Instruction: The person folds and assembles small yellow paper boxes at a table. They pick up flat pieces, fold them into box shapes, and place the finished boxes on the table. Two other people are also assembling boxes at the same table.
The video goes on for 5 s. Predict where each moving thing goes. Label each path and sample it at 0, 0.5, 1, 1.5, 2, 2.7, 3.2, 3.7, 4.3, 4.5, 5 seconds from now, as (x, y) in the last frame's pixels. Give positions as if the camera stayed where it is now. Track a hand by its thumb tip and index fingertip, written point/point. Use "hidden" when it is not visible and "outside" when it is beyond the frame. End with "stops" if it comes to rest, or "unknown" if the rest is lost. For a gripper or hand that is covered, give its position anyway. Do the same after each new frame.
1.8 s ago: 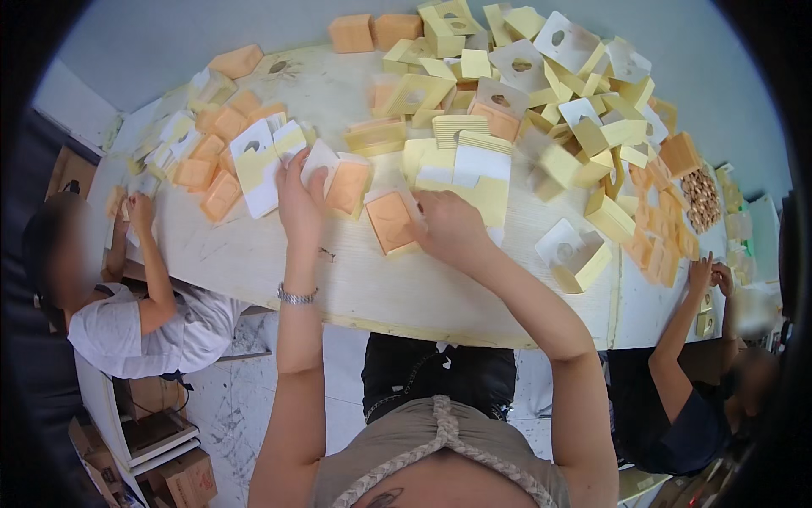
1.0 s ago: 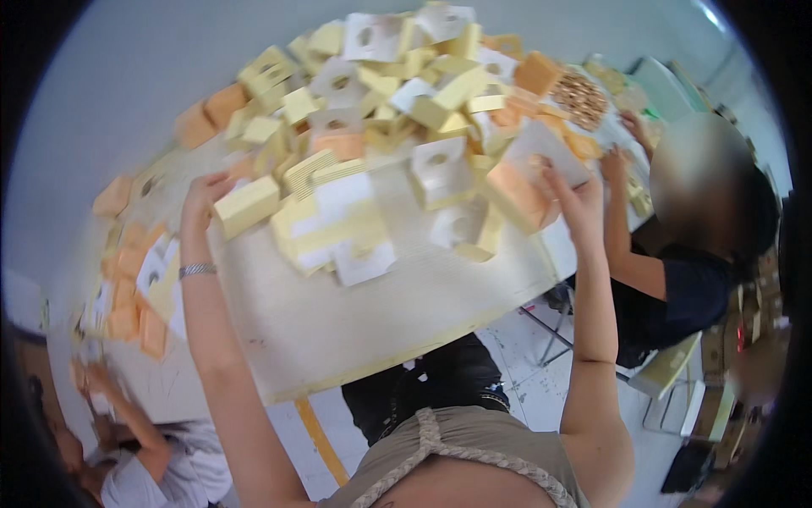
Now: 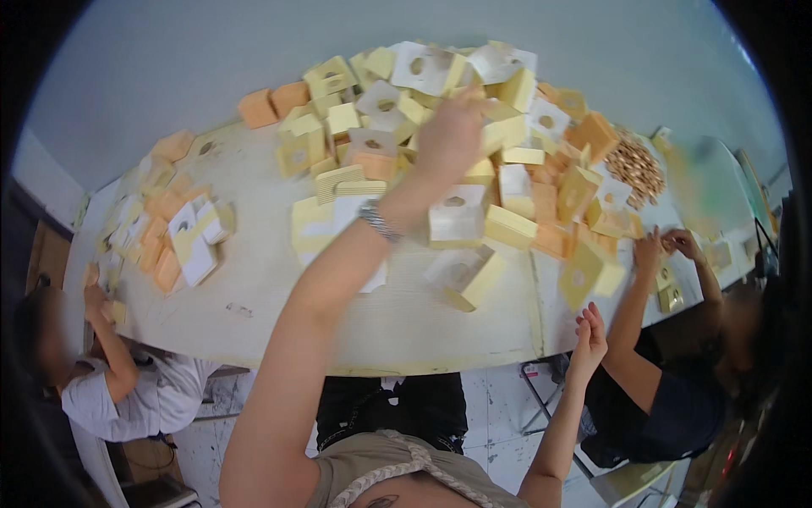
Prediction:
orange paper box with white lid: hidden (295, 156) (283, 151) (229, 134) (595, 192) hidden hidden hidden hidden hidden hidden
yellow paper box: hidden hidden (341, 116) (339, 77) hidden hidden hidden hidden hidden hidden hidden
orange paper box with white lid: (373, 155) (373, 155) (373, 155) (373, 155) (373, 155) (367, 151) (564, 173) (594, 202) (604, 154) (608, 159) (609, 237)
yellow paper box: (458, 216) (458, 216) (458, 216) (458, 216) (458, 216) (458, 216) (458, 216) (458, 216) (458, 216) (440, 202) (311, 181)
yellow paper box: hidden hidden hidden hidden hidden hidden (446, 154) (444, 147) (393, 162) stops
left hand: (486, 129)/(481, 105) (253, 201)/(259, 192) (309, 172)/(305, 156) (252, 151)/(245, 145) (555, 206)/(562, 184) (311, 239)/(290, 215) (342, 240)/(307, 210) (459, 189)/(418, 134) (392, 198)/(368, 154) (432, 249)/(434, 227) (347, 205)/(333, 178)
right hand: (585, 321)/(584, 310) (405, 217)/(395, 208) (343, 147)/(347, 144) (380, 74)/(380, 84) (608, 215)/(613, 196) (380, 185)/(388, 176) (564, 211)/(566, 203) (575, 232)/(577, 230) (593, 161)/(596, 153) (591, 176)/(595, 163) (468, 300)/(479, 251)

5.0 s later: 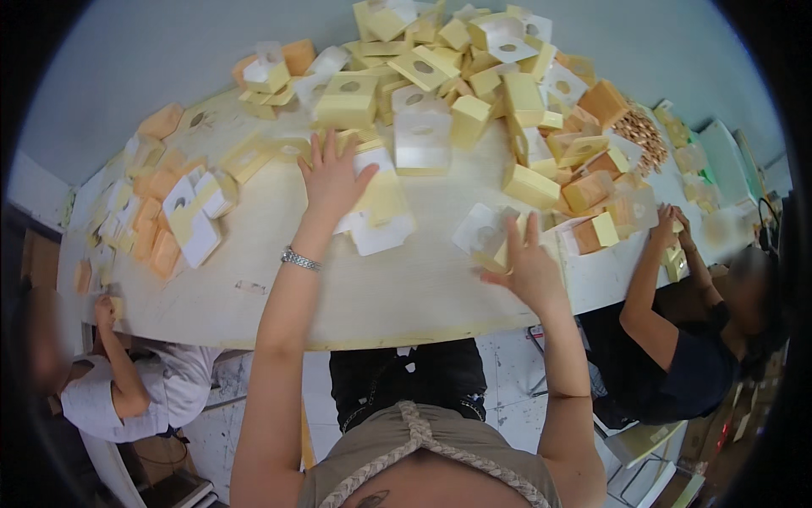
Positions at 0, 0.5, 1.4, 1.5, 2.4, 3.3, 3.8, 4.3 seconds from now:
stack of flat yellow box blanks: (368, 197) (358, 215) (362, 252) (362, 252) (362, 252) (362, 252) (362, 252) (368, 258)
yellow paper box: (490, 237) (434, 138) stops
yellow paper box: (374, 210) (373, 236) (404, 317) (402, 326) (393, 348) (365, 348) hidden hidden
orange paper box with white lid: hidden hidden hidden hidden hidden (328, 181) (394, 150) (586, 214)
left hand: (373, 164)/(357, 136) (343, 205)/(313, 180) (410, 375)/(387, 303) (413, 387)/(376, 303) (386, 361)/(363, 332) (331, 353)/(336, 324) (337, 300)/(311, 276) (356, 289)/(319, 261)
right hand: (501, 261)/(512, 212) (384, 226)/(405, 202) (411, 300)/(419, 269) (412, 310)/(413, 277) (399, 355)/(390, 332) (390, 354)/(379, 318) (427, 162)/(433, 142) (518, 241)/(543, 229)

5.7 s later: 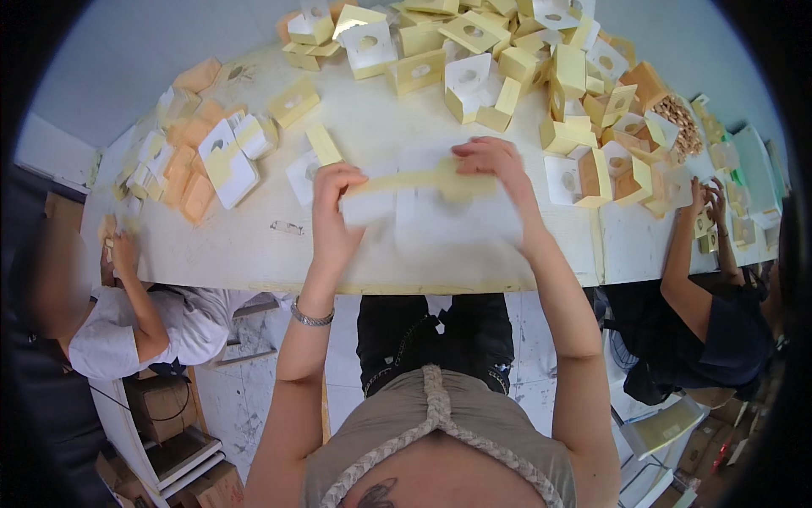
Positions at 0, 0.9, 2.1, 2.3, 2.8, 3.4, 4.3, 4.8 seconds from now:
yellow paper box: hidden (434, 200) (431, 265) (429, 268) (434, 291) (429, 312) hidden hidden
left hand: (381, 204)/(362, 179) (400, 214)/(370, 188) (444, 318)/(389, 240) (437, 321)/(396, 254) (427, 298)/(427, 268) (432, 316)/(416, 278) (380, 235)/(359, 205) (432, 252)/(421, 201)
right hand: (462, 195)/(457, 161) (482, 187)/(483, 186) (473, 275)/(481, 225) (493, 268)/(468, 236) (460, 278)/(457, 273) (438, 305)/(428, 282) (478, 177)/(492, 165) (448, 203)/(482, 154)

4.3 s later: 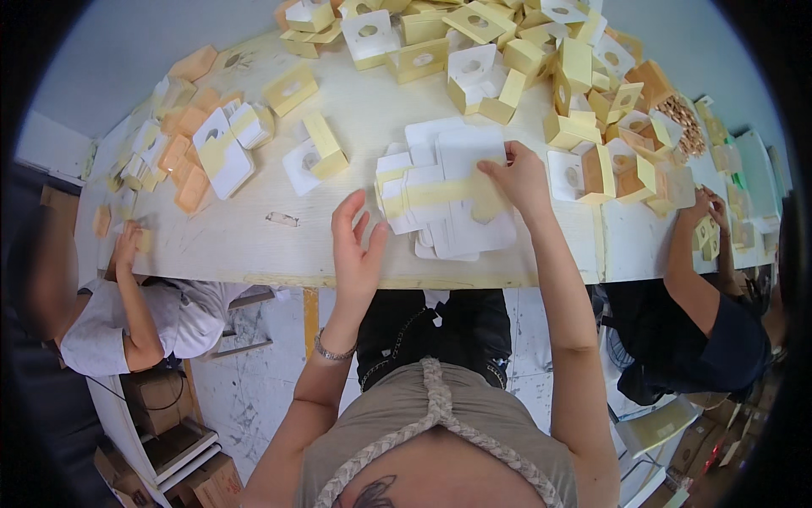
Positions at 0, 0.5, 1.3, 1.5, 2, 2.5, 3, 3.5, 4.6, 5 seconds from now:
yellow paper box: (450, 190) (446, 201) (438, 258) (433, 265) (427, 279) (413, 62) hidden hidden hidden hidden
yellow paper box: hidden hidden hidden hidden (454, 191) (454, 191) (459, 218) (432, 230) (429, 265) (422, 287)
left hand: (380, 225)/(359, 193) (435, 244)/(424, 191) (430, 281)/(418, 248) (433, 285)/(412, 242) (419, 287)/(400, 247) (322, 215)/(316, 193) (421, 222)/(428, 189) (423, 251)/(394, 202) (425, 294)/(389, 233) (416, 294)/(408, 263)
right hand: (481, 168)/(496, 155) (451, 193)/(487, 144) (457, 262)/(463, 233) (445, 265)/(439, 246) (436, 288)/(432, 263) (443, 115)/(487, 78) (477, 179)/(484, 159) (460, 255)/(474, 202) (434, 246)/(421, 231) (436, 318)/(427, 269)

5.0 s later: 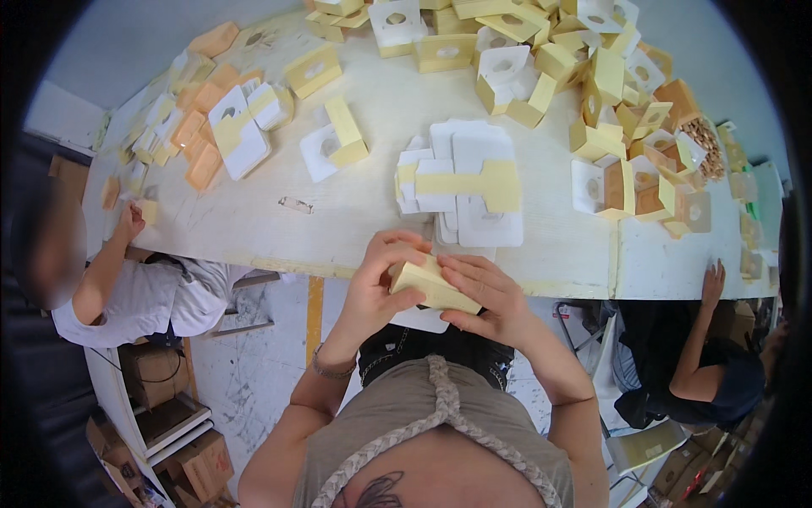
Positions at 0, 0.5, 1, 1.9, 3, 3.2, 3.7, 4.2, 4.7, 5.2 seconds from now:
yellow paper box: (434, 288) (418, 120) (386, 77) stops
yellow paper box: (467, 185) (467, 185) (464, 198) (453, 261) (430, 271) (399, 83) (315, 71) (326, 109) (462, 263) (459, 336)
left hand: (428, 295)/(422, 263) (313, 199)/(308, 170) (431, 211)/(411, 165) (447, 283)/(429, 256) (398, 257)/(399, 238) (302, 199)/(314, 161) (319, 94)/(274, 84) (302, 131)/(269, 105) (453, 273)/(435, 223) (442, 305)/(450, 262)
right hand: (445, 321)/(442, 271) (460, 103)/(494, 70) (514, 181)/(514, 160) (471, 264)/(481, 247) (435, 303)/(442, 255) (440, 117)/(440, 93) (395, 125)/(394, 96) (381, 140)/(359, 131) (511, 246)/(492, 218) (498, 313)/(473, 295)

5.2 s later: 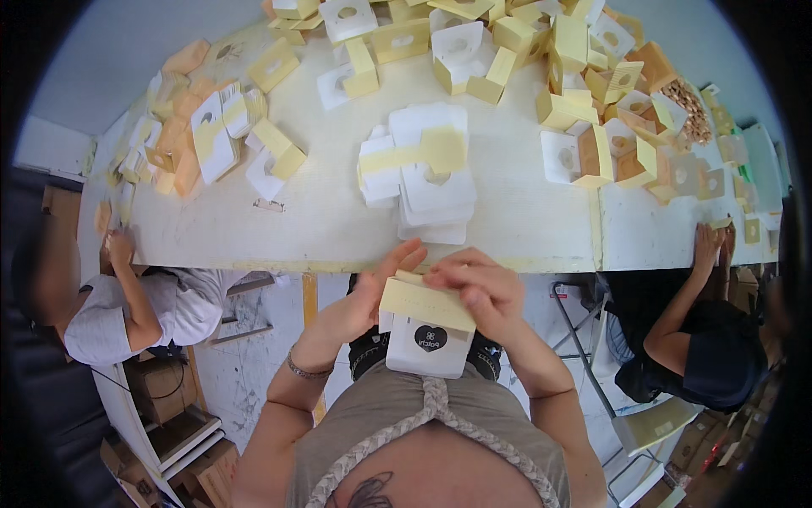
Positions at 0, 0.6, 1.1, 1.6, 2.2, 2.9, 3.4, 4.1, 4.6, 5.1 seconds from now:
yellow paper box: (428, 317) (429, 309) (423, 292) (397, 227) hidden hidden hidden hidden hidden hidden
yellow paper box: (419, 159) (419, 159) (419, 159) (421, 158) (424, 157) (452, 207) (443, 230) (424, 266) (404, 259) hidden
left hand: (405, 287)/(419, 245) (434, 336)/(420, 273) (396, 292)/(408, 287) (322, 237)/(326, 216) (385, 182)/(363, 154) (435, 270)/(413, 192) (429, 255)/(417, 236) (427, 287)/(403, 222) (393, 249)/(384, 241) (347, 203)/(337, 180)
right hand: (463, 291)/(437, 275) (444, 318)/(431, 291) (435, 330)/(438, 296) (410, 232)/(412, 177) (454, 154)/(471, 143) (473, 207)/(479, 166) (451, 253)/(463, 223) (438, 255)/(431, 237) (413, 300)/(427, 263) (455, 146)/(483, 124)

